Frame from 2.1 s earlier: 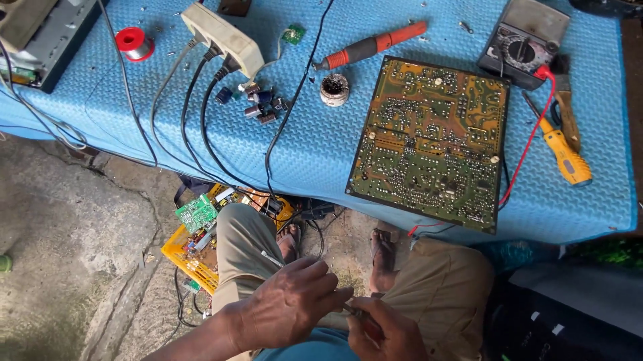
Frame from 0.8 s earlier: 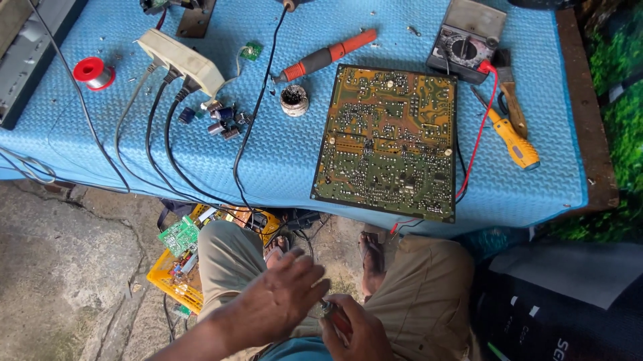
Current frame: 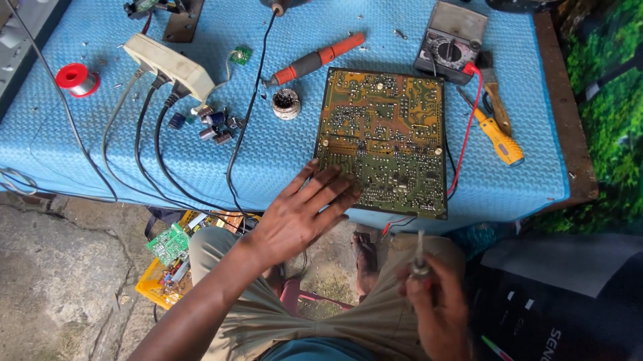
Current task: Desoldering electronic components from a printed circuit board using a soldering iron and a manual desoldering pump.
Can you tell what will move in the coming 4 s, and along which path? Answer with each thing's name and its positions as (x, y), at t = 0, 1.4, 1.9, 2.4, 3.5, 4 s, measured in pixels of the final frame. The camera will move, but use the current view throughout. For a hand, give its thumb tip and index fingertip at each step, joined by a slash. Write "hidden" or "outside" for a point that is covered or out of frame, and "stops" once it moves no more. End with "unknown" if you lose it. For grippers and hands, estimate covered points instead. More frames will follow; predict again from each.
large green and brown circuit board: (382, 141) (428, 87) (431, 91) (430, 88) (433, 85) (433, 83)
red and white handled screwdriver: (421, 273) (461, 163) (463, 160) (467, 159) (458, 140) (460, 138)
left hand: (341, 213)/(356, 193) (381, 118)/(405, 59) (383, 108)/(400, 59) (390, 110)/(399, 62) (393, 109)/(397, 56) (396, 110)/(396, 56)
right hand: (413, 284)/(420, 257) (461, 174)/(473, 158) (470, 164)/(464, 150) (470, 166)/(474, 151) (462, 145)/(462, 137) (470, 136)/(465, 140)

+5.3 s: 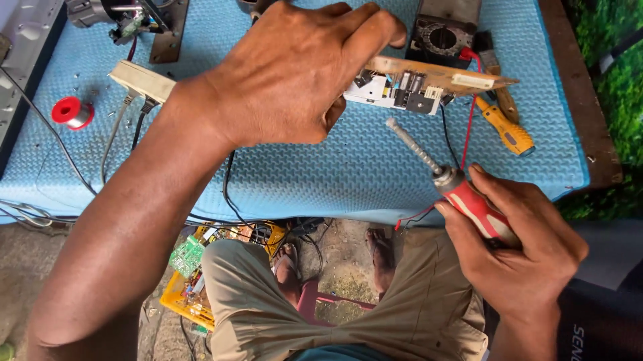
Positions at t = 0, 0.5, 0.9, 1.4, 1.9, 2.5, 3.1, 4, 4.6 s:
large green and brown circuit board: (410, 78) (423, 53) (423, 48) (419, 52) (419, 54) (425, 63) (415, 62) (423, 62) (430, 73)
red and white handled screwdriver: (454, 186) (440, 156) (412, 133) (421, 119) (437, 110) (445, 111) (453, 133) (404, 149) (410, 181)
left hand: (327, 93)/(383, 40) (357, 57)/(391, 25) (379, 59)/(384, 33) (385, 48)/(358, 58) (386, 48)/(356, 61) (388, 56)/(355, 71) (385, 50)/(353, 67) (406, 58)/(388, 65) (423, 68)/(389, 85)
right hand: (444, 196)/(479, 169) (431, 170)/(452, 150) (411, 149)/(420, 127) (431, 127)/(428, 112) (449, 128)/(450, 99) (440, 127)/(450, 89) (451, 152)/(465, 123) (418, 166)/(410, 147) (418, 193)/(414, 177)

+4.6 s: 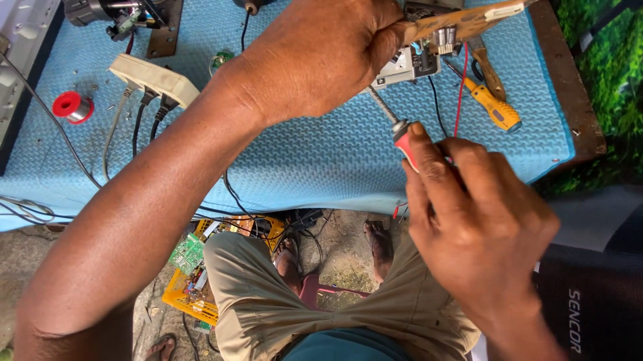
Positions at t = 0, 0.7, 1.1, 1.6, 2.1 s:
large green and brown circuit board: (420, 38) (419, 42) (419, 68) (377, 113) (357, 125)
red and white handled screwdriver: (405, 137) (380, 135) (545, 161) (519, 78) (511, 80)
left hand: (413, 33)/(382, 53) (410, 34)/(370, 66) (399, 71)/(391, 70) (357, 154)/(371, 141) (331, 182)/(350, 173)
right hand: (412, 149)/(408, 132) (383, 140)/(388, 133) (528, 171)/(569, 153) (522, 98)/(537, 74) (518, 91)/(538, 71)

